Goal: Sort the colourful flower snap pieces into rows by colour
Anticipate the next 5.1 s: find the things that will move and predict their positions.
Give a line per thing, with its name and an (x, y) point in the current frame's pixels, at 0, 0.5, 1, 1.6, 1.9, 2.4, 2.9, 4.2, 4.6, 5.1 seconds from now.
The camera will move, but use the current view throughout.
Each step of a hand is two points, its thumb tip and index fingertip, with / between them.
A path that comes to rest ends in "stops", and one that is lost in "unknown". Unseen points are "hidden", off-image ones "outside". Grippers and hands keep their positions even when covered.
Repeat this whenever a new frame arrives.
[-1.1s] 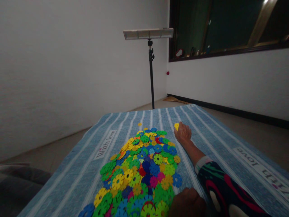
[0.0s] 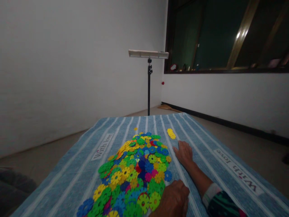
left hand: (184, 201)/(185, 199) (183, 202)/(184, 197) (184, 203)/(184, 198) (188, 205)/(187, 203) (191, 207)/(189, 206) (186, 214)/(184, 213) (178, 205)/(176, 204) (161, 200)/(163, 197) (159, 195)/(156, 181) (160, 199)/(159, 183)
right hand: (175, 147)/(178, 144) (172, 140)/(176, 139) (172, 140)/(176, 139) (175, 151)/(178, 151) (177, 163)/(178, 162) (178, 170)/(178, 168) stops

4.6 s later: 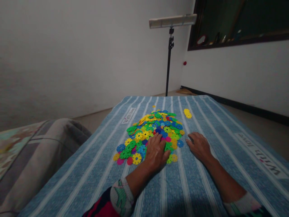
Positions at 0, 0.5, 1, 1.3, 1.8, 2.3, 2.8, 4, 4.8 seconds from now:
green flower snap pieces: (168, 147) (170, 148) (171, 147) (166, 141) (166, 142) (169, 145) (170, 144) (170, 150) (169, 147)
left hand: (168, 152)/(166, 143) (169, 154)/(169, 144) (168, 151)/(169, 150) (167, 142)/(166, 143) (168, 140)/(163, 139) (170, 142)/(166, 141) (169, 140)/(169, 140) (174, 147)/(173, 139) (172, 148)/(169, 137)
right hand: (187, 139)/(188, 138) (187, 139)/(188, 138) (188, 139)/(188, 138) (188, 139)/(188, 138) (186, 138)/(186, 134) (167, 155)/(170, 135) (167, 154)/(170, 135) (167, 155)/(166, 143) (170, 152)/(168, 143)

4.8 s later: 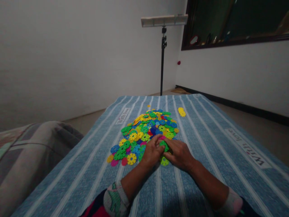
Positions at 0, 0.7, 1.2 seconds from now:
left hand: (166, 147)/(164, 135) (165, 148)/(163, 133) (166, 145)/(159, 131)

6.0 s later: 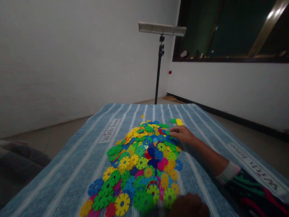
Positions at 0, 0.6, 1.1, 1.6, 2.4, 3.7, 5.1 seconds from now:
left hand: (201, 215)/(198, 216) outside/(202, 215) outside outside outside (201, 214)/(199, 211) (203, 216)/(198, 214)
right hand: (171, 133)/(169, 135) (172, 146)/(171, 138) (167, 151)/(165, 143) (170, 150)/(168, 144) (169, 152)/(169, 139) (172, 136)/(170, 140) (170, 137)/(170, 137)

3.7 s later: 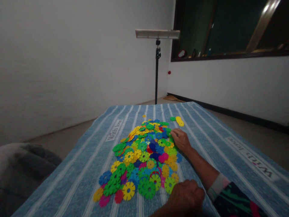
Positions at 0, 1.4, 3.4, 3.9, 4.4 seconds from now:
green flower snap piece: (170, 134) (170, 133) (173, 121) stops
right hand: (172, 132)/(170, 136) (170, 134)/(169, 134) (172, 117)/(172, 115) (173, 124)/(172, 125) (165, 139)/(163, 134)

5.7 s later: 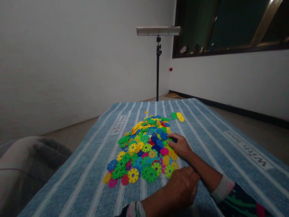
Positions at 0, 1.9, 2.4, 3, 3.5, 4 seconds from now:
green flower snap piece: (149, 174) (149, 174) (149, 173) (158, 158) (184, 135) (183, 135)
left hand: (196, 188)/(197, 185) outside unknown
right hand: (168, 142)/(166, 137) (151, 189)/(144, 171) (148, 188)/(145, 170) (154, 167)/(160, 159) (183, 134)/(184, 132) (183, 138)/(182, 136)

